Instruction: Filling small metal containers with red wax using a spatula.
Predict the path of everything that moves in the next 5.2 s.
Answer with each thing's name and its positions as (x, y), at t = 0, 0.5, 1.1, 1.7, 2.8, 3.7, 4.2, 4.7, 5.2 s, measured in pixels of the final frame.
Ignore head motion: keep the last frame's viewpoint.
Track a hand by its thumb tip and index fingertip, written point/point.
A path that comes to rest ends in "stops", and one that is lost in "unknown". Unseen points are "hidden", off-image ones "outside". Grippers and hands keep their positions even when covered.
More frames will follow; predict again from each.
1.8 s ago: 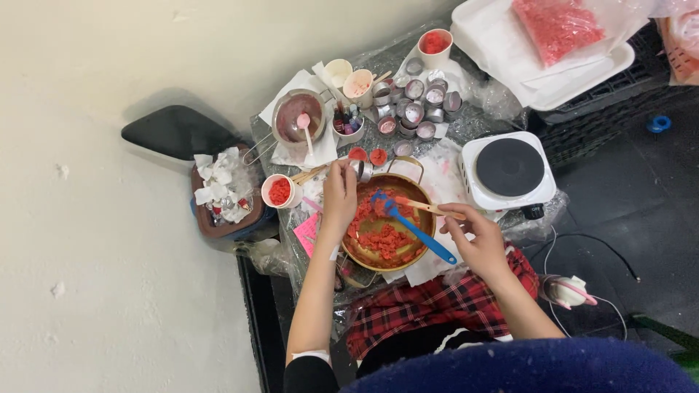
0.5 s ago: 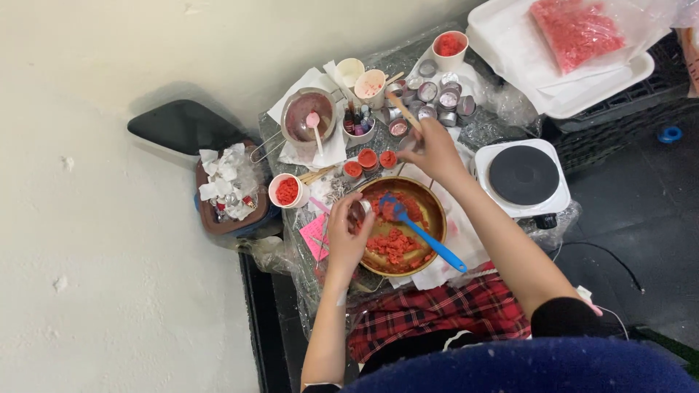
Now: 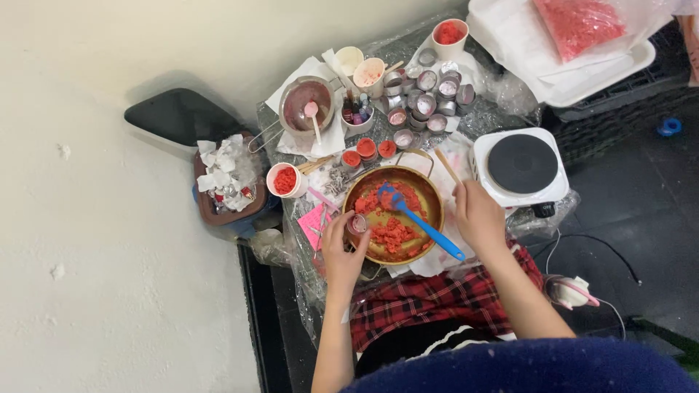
blue silicone spatula: (422, 223) (422, 223) (449, 206) (430, 232) (447, 239) (455, 219) (445, 230) (433, 248) (443, 237)
wooden craft stick: (448, 167) (446, 191) stops
small round metal tin: (357, 224) (359, 226) (355, 220) (352, 218) (388, 219) (378, 223) (375, 218) (363, 216) (366, 212)
left hand: (369, 232)/(350, 213) (370, 234)/(347, 213) (366, 228)/(345, 213) (362, 224)/(343, 209) (397, 229)/(379, 214) (382, 235)/(372, 213) (377, 234)/(364, 207) (367, 229)/(353, 210) (367, 226)/(358, 202)
right hand: (459, 187)/(460, 194) (447, 211)/(457, 200) (475, 204)/(464, 202) (461, 222)/(446, 227) (481, 257)/(462, 246) (503, 225)/(483, 222) (470, 259)/(465, 255) (460, 272)/(454, 274) (483, 253)/(473, 259)

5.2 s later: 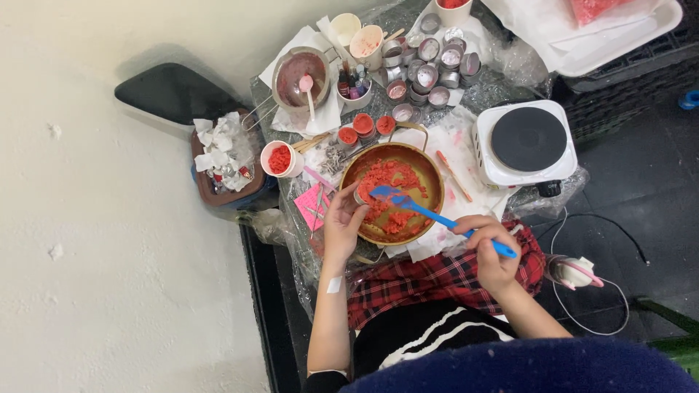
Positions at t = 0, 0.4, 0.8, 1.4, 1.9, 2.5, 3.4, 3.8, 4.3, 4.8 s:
blue silicone spatula: (442, 221) (441, 223) (444, 226) (417, 219) stops
wooden craft stick: (453, 176) (453, 176) (453, 176) (453, 176) (448, 169) (398, 199) (394, 203) (397, 206) (398, 202) (399, 216)
small round metal tin: (366, 193) (367, 199) (370, 206) (374, 203) (366, 207) (382, 205) (378, 202) (365, 201) (372, 203) (373, 199)
left hand: (367, 208)/(357, 183) (359, 203)/(366, 192) (357, 199)/(379, 201) (369, 216)/(367, 196) (372, 222)/(357, 199) (388, 221)/(374, 194) (382, 217)/(372, 190) (355, 208)/(362, 192) (359, 210)/(368, 194) (376, 215)/(364, 190)
right hand: (483, 238)/(473, 243) (478, 244)/(468, 252) (488, 248)/(474, 253) (441, 233)/(433, 213) (452, 181)/(454, 166) (407, 204)/(403, 196) (401, 208)/(400, 200) (412, 214)/(406, 205) (410, 207)/(405, 197) (411, 222)/(407, 215)

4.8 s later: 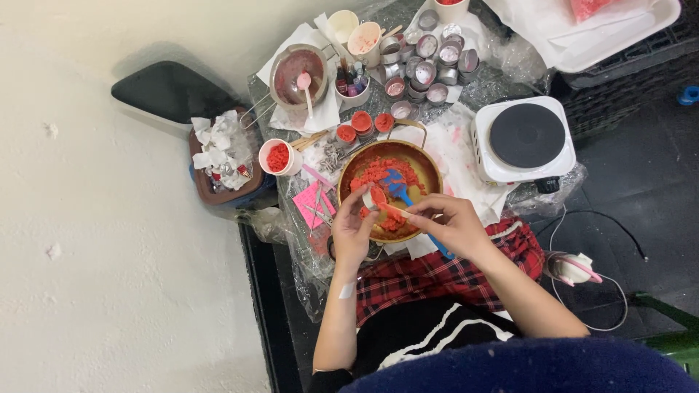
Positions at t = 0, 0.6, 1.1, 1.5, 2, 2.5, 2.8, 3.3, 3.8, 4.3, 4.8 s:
wooden craft stick: (402, 213) (402, 201) (412, 202) (408, 209) (415, 215) (413, 222) (420, 212) (405, 200) (402, 208) stops
small round metal tin: (375, 196) (381, 204) (375, 209) (380, 214) (380, 211) (384, 208) (380, 209) (371, 207) (377, 210) (378, 210) (381, 214)
left hand: (378, 212)/(365, 188) (375, 214)/(374, 192) (356, 211)/(377, 200) (365, 214)/(379, 203) (370, 216)/(378, 198) (384, 221)/(380, 196) (379, 225)/(373, 198) (367, 219)/(361, 193) (378, 224)/(367, 199) (372, 221)/(371, 195) (370, 221)/(377, 199)
right hand: (414, 220)/(409, 212) (414, 209)/(408, 199) (426, 207)/(420, 196) (422, 213)/(417, 205) (426, 221)/(421, 211) (422, 226)/(419, 219) (426, 216)/(421, 210) (417, 207)/(414, 198) (414, 220)/(406, 210) stops

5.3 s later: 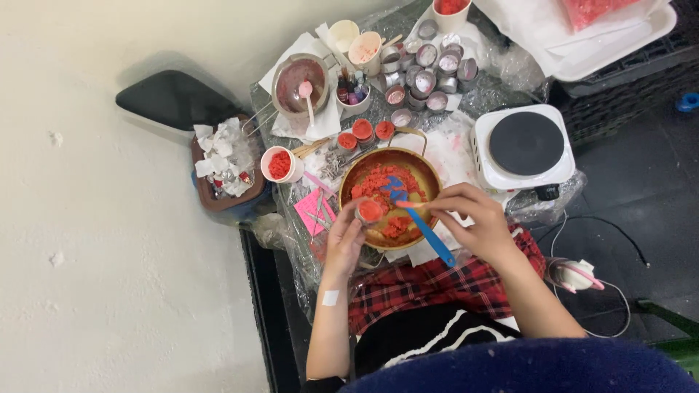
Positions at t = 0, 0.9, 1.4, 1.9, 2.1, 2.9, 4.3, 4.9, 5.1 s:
blue silicone spatula: (421, 223) (421, 223) (421, 223) (421, 223) (421, 223) (421, 223) (421, 223) (437, 180) (422, 182)
wooden craft stick: (418, 204) (430, 174) (433, 177) (439, 180) (409, 199) (382, 220) (423, 178) stops
small round metal tin: (369, 212) hidden hidden (359, 130) stops
small round metal tin: (401, 118) (401, 118) (409, 116) (389, 176) (392, 207) (368, 218) (338, 212) stops
left hand: (359, 220)/(362, 200) (384, 147)/(382, 120) (403, 132)/(402, 127) (397, 196)/(375, 172) (404, 226)/(380, 196) (390, 229)/(359, 203) (351, 216)/(334, 201) (352, 217)/(328, 201) (354, 218)/(327, 199)
right hand: (435, 216)/(429, 205) (433, 212)/(428, 200) (435, 213)/(430, 201) (438, 210)/(433, 197) (427, 217)/(418, 207) (415, 228)/(406, 219) (426, 245)/(429, 215) (454, 177)/(448, 174) (436, 179)/(430, 176)

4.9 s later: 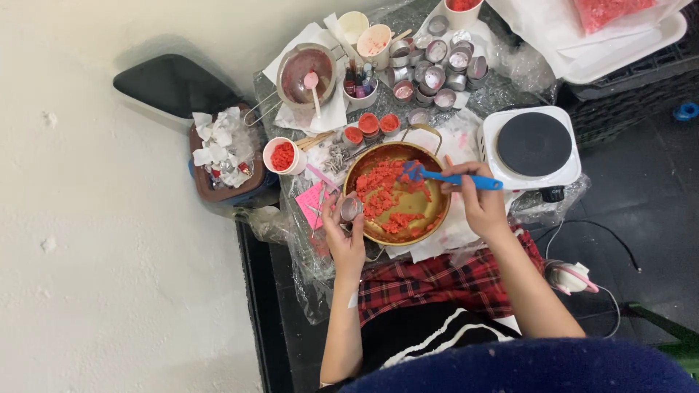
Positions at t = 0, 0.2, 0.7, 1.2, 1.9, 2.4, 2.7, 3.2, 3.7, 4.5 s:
blue silicone spatula: (451, 178) (435, 180) (438, 181) (466, 194) (465, 192) (434, 224) (442, 225) (466, 232) (476, 220) (469, 220)
small round metal tin: (351, 209) (353, 208) (353, 211) (383, 192) (378, 194) (374, 193) (371, 191) (380, 191) (378, 196) (373, 195)
left hand: (360, 213)/(335, 195) (362, 213)/(335, 193) (366, 215)/(334, 200) (392, 202)/(376, 178) (391, 204)/(375, 185) (379, 204)/(374, 185) (373, 198)/(371, 189) (385, 203)/(372, 183) (384, 210)/(371, 184) (371, 207)/(366, 184)
right hand: (465, 176)/(458, 172) (446, 177)/(440, 174) (461, 176)/(450, 176) (501, 198)/(484, 193) (514, 192)/(494, 191) (461, 246)/(449, 237) (472, 248)/(462, 240) (509, 252)/(489, 249) (522, 233)/(498, 232) (523, 240)/(494, 231)

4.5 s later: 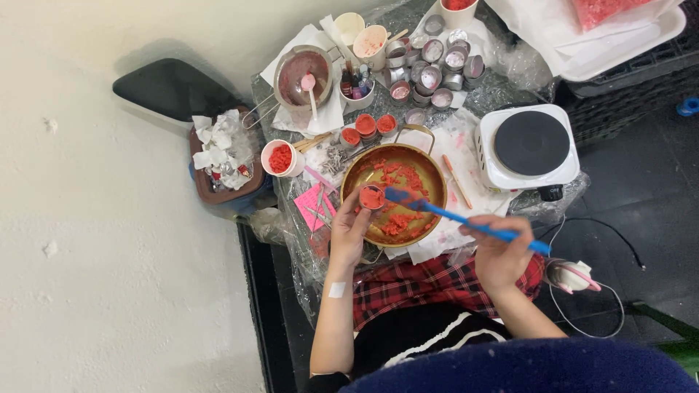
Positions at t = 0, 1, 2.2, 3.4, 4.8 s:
blue silicone spatula: (465, 221) (473, 199) (456, 206) (475, 219) (427, 201)
right hand: (520, 241)/(490, 232) (523, 186)/(505, 195) (500, 202)/(486, 206) (512, 212)/(501, 220) (429, 223)/(435, 210)

